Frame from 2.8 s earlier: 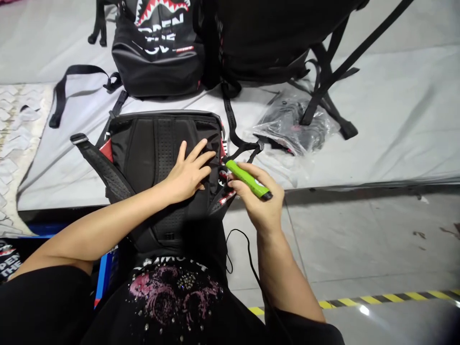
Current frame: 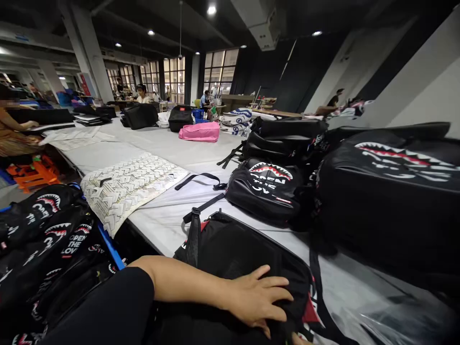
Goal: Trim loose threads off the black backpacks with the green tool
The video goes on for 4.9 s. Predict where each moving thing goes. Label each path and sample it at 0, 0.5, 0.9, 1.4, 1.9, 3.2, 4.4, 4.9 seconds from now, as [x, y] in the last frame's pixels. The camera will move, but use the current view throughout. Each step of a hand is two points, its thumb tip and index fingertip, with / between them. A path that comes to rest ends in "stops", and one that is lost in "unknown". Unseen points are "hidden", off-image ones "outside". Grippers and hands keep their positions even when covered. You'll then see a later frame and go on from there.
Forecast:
black shark-print backpack: [241, 273] [227, 294] [223, 337] [211, 326] [231, 341] [236, 343] [234, 334] [235, 333]
green thread-trimming tool: hidden outside [281, 341] [230, 311] [233, 288] [267, 318] [253, 310] [251, 310]
left hand: [272, 333]/[278, 315] [265, 314]/[269, 303] [255, 334]/[240, 293] [214, 269]/[218, 261] [227, 264]/[242, 234] [238, 288]/[269, 260] [233, 277]/[258, 254] [232, 276]/[257, 254]

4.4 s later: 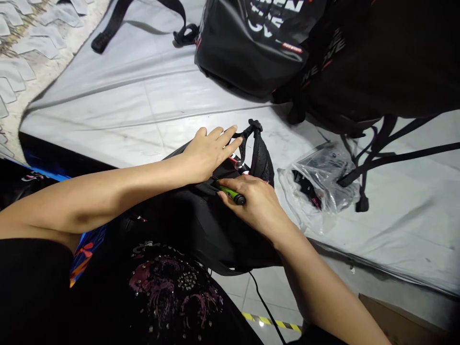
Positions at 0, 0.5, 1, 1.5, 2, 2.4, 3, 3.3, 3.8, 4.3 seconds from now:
black shark-print backpack: [212, 211] [212, 211] [212, 210] [219, 215] [225, 219] [225, 215] [232, 215] [234, 213] [231, 209] [235, 209]
green thread-trimming tool: [231, 194] [229, 194] [226, 190] [226, 196] [215, 194] [212, 196] [202, 189] [198, 185] [194, 182] [201, 186]
left hand: [210, 170]/[240, 139] [208, 170]/[240, 140] [210, 170]/[237, 139] [192, 179]/[233, 135] [186, 167]/[232, 137] [180, 167]/[220, 131] [180, 165]/[217, 130] [177, 164]/[212, 127] [178, 162]/[211, 130] [179, 162]/[211, 132]
right hand: [219, 191]/[214, 184] [219, 191]/[216, 186] [216, 188]/[216, 183] [213, 190]/[211, 186] [205, 190]/[203, 185] [203, 192]/[202, 184] [196, 187]/[195, 179] [192, 188]/[189, 179] [192, 185]/[185, 176] [196, 188]/[188, 178]

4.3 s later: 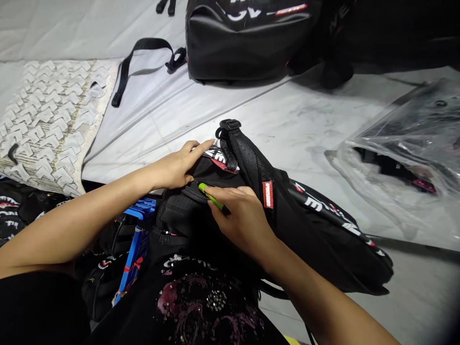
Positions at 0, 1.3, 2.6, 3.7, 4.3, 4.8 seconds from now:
black shark-print backpack: [262, 218] [260, 219] [233, 226] [240, 220] [245, 301] [236, 241]
green thread-trimming tool: [213, 198] [202, 195] hidden hidden hidden hidden
small black hang tag: hidden hidden hidden hidden [283, 240] [226, 173]
left hand: [190, 178]/[213, 141] [188, 177]/[212, 141] [195, 175]/[203, 141] [198, 174]/[210, 137] [261, 246]/[270, 244] [193, 199]/[197, 188]
right hand: [210, 201]/[199, 192] [200, 198]/[189, 191] outside [458, 182]/[440, 180] [306, 240]/[288, 234] [252, 186]/[234, 182]

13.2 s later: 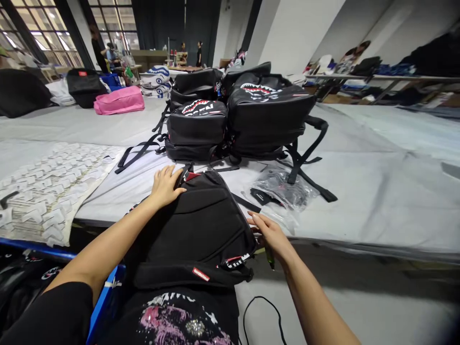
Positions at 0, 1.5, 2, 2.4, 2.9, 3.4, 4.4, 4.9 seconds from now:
green thread-trimming tool: [269, 254] [198, 207] [214, 225] [213, 224] [232, 207] [225, 208] [236, 211] [235, 215]
black shark-print backpack: [190, 230] [172, 221] [179, 220] [176, 215] [178, 206] [175, 202] stops
left hand: [184, 188]/[181, 169] [177, 204]/[181, 201] [214, 205]/[211, 198] [205, 187]/[198, 183] [203, 214]/[205, 205] [204, 213]/[200, 209] [204, 212]/[203, 208] [202, 212]/[205, 206]
right hand: [254, 216]/[250, 214] [191, 200]/[187, 200] [209, 219]/[213, 208] [210, 219]/[211, 208] [216, 204]/[217, 209] [209, 206]/[211, 208] [222, 204]/[221, 205] [223, 206]/[225, 203]

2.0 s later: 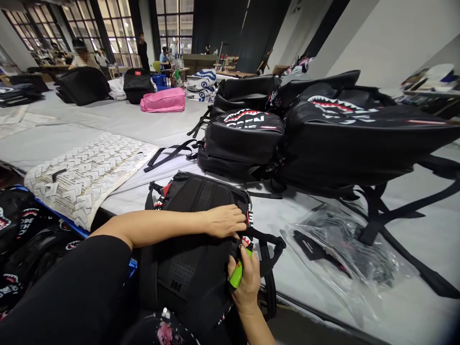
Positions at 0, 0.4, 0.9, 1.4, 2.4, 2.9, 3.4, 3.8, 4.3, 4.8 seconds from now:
green thread-trimming tool: [239, 269] [237, 266] [269, 254] [257, 251] [274, 263] [272, 268] [247, 249] stops
black shark-print backpack: [195, 244] [194, 239] [197, 227] [196, 222] stops
left hand: [242, 240]/[239, 229] [236, 215]/[227, 206] [226, 246]/[230, 236] [228, 247]/[224, 239] [228, 246]/[227, 240] [225, 245]/[230, 238] stops
right hand: [233, 256]/[242, 248] [234, 257]/[238, 244] [246, 242]/[245, 247] [236, 241]/[237, 242] [255, 246]/[253, 245] [256, 249]/[258, 243] [232, 242]/[252, 230] [235, 244]/[252, 230] stops

